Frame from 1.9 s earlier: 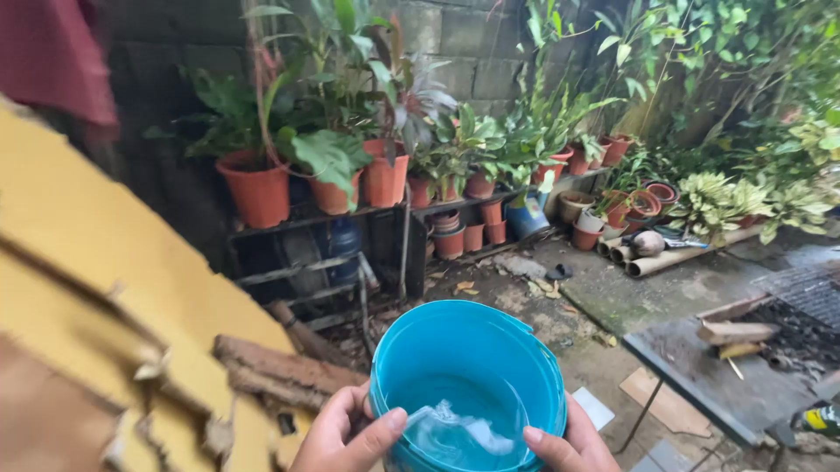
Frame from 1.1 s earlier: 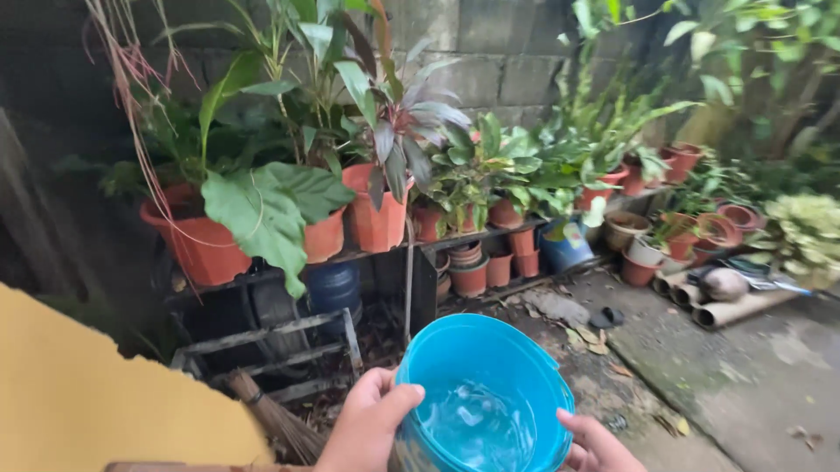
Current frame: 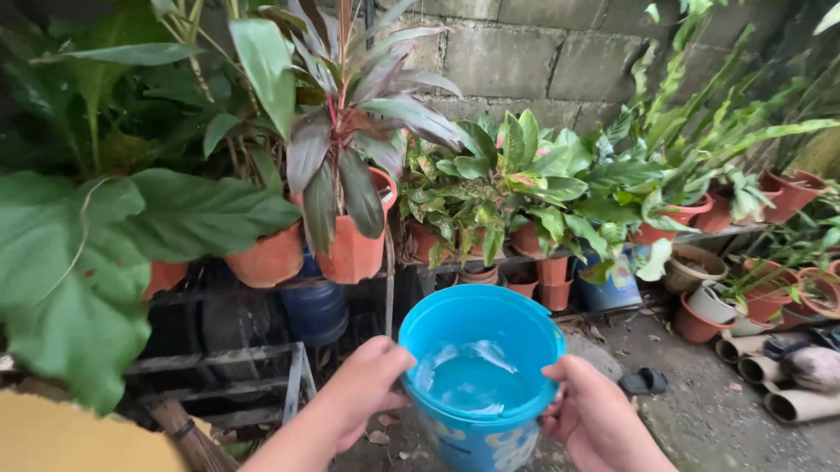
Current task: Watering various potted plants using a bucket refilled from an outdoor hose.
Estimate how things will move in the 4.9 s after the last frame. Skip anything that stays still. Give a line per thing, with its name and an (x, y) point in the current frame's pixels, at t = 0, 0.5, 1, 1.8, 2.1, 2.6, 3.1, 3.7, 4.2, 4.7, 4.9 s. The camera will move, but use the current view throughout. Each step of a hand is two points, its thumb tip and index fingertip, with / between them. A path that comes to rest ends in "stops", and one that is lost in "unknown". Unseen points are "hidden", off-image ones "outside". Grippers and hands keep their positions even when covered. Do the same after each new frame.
blue plastic bucket: (480, 370) (474, 250) (452, 166) (425, 154) (422, 152) (456, 179) (518, 238) (503, 202) (436, 135) (464, 177) (490, 170)
left hand: (412, 358)/(413, 361) (417, 213)/(394, 209) (333, 139)/(311, 107) (319, 139)/(312, 109) (309, 137)/(298, 123) (298, 135)/(281, 108) (311, 145)/(308, 126) (278, 121)/(285, 116) (287, 137)/(282, 125) (300, 121)/(315, 123) (288, 107)/(302, 112)
right hand: (549, 367)/(553, 377) (521, 225)/(525, 233) (472, 136)/(476, 141) (424, 119)/(431, 128) (424, 116)/(431, 124) (480, 144)/(482, 147) (546, 211)/(552, 215) (521, 172)/(525, 179) (432, 107)/(440, 115) (476, 130)/(479, 139) (495, 123)/(506, 132)

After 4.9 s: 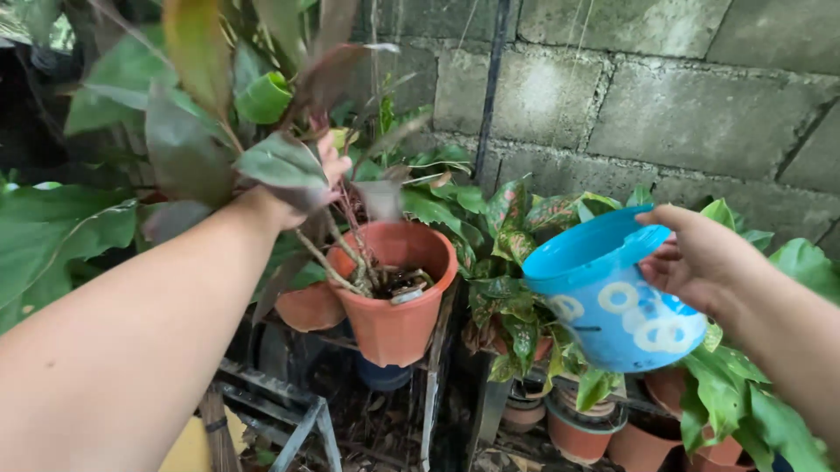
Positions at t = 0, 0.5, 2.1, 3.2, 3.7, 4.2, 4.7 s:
blue plastic bucket: (614, 286) (576, 211) hidden outside (690, 456) (570, 333) (490, 159)
orange pot with purple-leaved plant: (392, 294) (389, 310) outside stops
left hand: (344, 152)/(363, 158) (271, 143)/(295, 138) outside outside outside/(115, 465) (11, 350)/(96, 305) (48, 315)/(98, 287)
right hand: (642, 219)/(659, 236) (582, 166)/(589, 175) unknown

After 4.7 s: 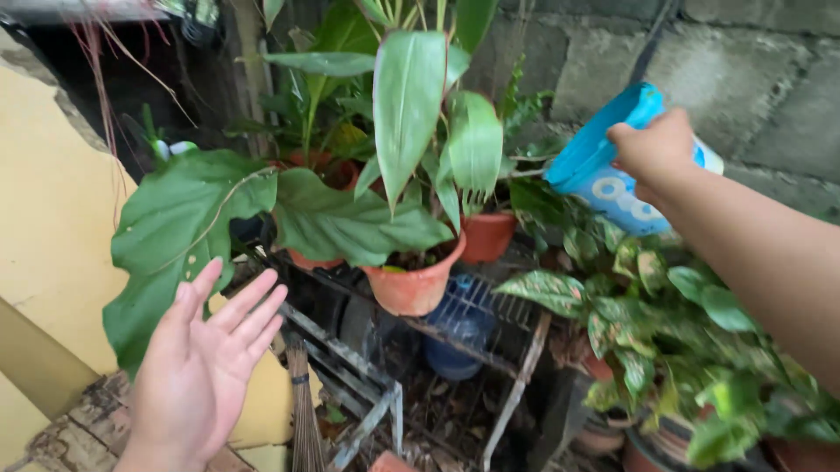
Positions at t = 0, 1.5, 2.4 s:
blue plastic bucket: (622, 163) outside outside
orange pot with purple-leaved plant: (391, 464) (391, 464) outside
left hand: (184, 288)/(221, 260) (338, 404)/(363, 395) outside
right hand: (616, 133)/(638, 137) outside outside

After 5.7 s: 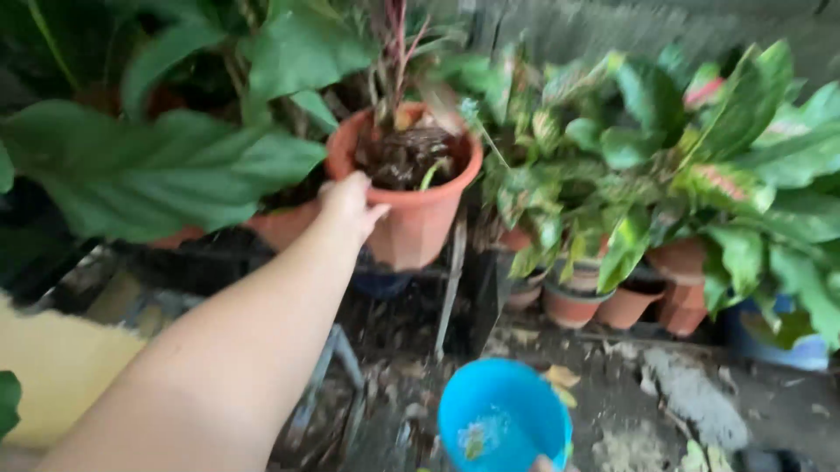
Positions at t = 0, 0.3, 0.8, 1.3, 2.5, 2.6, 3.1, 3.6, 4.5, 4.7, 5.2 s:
blue plastic bucket: hidden (526, 367) (618, 331) (703, 413) outside outside outside outside outside outside outside
orange pot with purple-leaved plant: (407, 186) (409, 194) (445, 200) stops
left hand: (368, 182)/(355, 172) (347, 192)/(349, 209) (163, 335)/(233, 323) outside unknown

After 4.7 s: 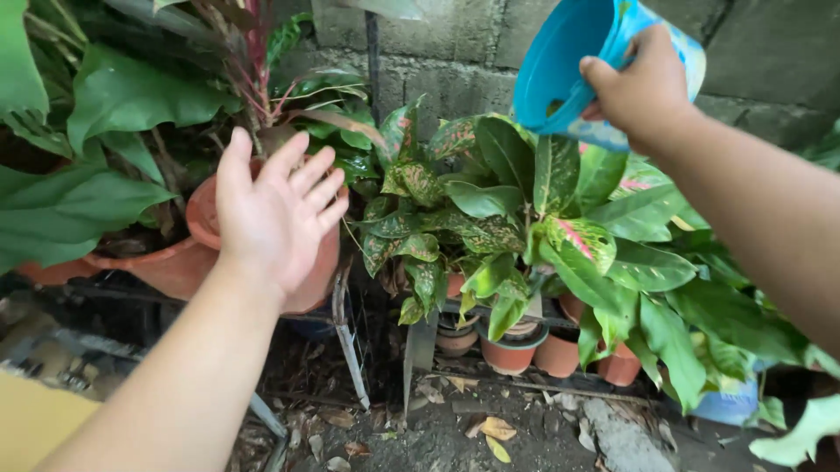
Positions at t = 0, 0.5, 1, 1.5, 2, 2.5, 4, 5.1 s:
blue plastic bucket: (604, 68) (588, 64) (587, 65) (556, 39) (474, 100) (257, 389) hidden hidden
left hand: (236, 135)/(308, 136) (242, 103)/(308, 109) (184, 169)/(249, 163) (94, 242)/(172, 217) outside/(60, 321) unknown
right hand: (584, 64)/(626, 55) (559, 63)/(594, 48) (551, 86)/(585, 61) (522, 96)/(546, 67) (512, 137)/(521, 126) (331, 401)/(322, 399) unknown

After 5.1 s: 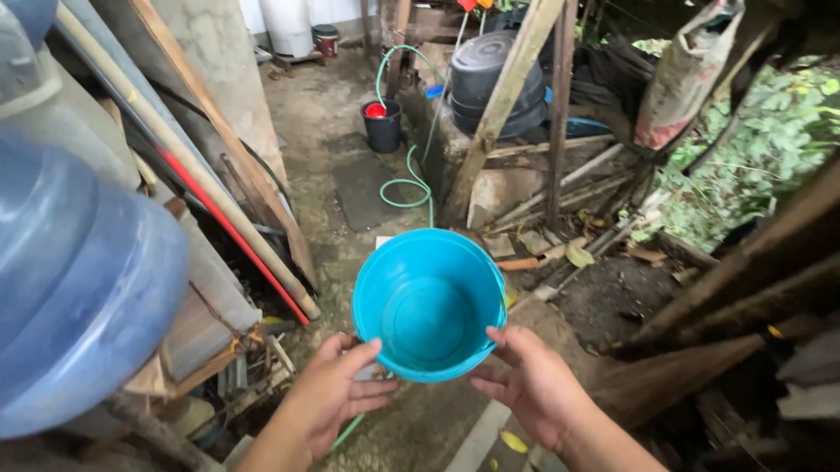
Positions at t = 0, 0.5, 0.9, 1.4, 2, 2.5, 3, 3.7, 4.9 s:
blue plastic bucket: (428, 304) (376, 213) (382, 174) (374, 164) (309, 106) (320, 95) (298, 74) (282, 34) (320, 50)
left hand: (376, 336)/(373, 342) (357, 243)/(358, 245) (388, 200)/(387, 207) (365, 183)/(366, 192) (301, 122)/(299, 130) (316, 111)/(315, 116) (292, 86)/(292, 92) (275, 40)/(273, 48) (311, 52)/(310, 58)
right hand: (496, 329)/(489, 330) (535, 207)/(517, 223) (444, 174)/(451, 145) (431, 138)/(436, 127) (450, 92)/(450, 101) (431, 72)/(430, 84) (408, 29)/(398, 40) (387, 9)/(383, 15) (379, 34)/(378, 44)

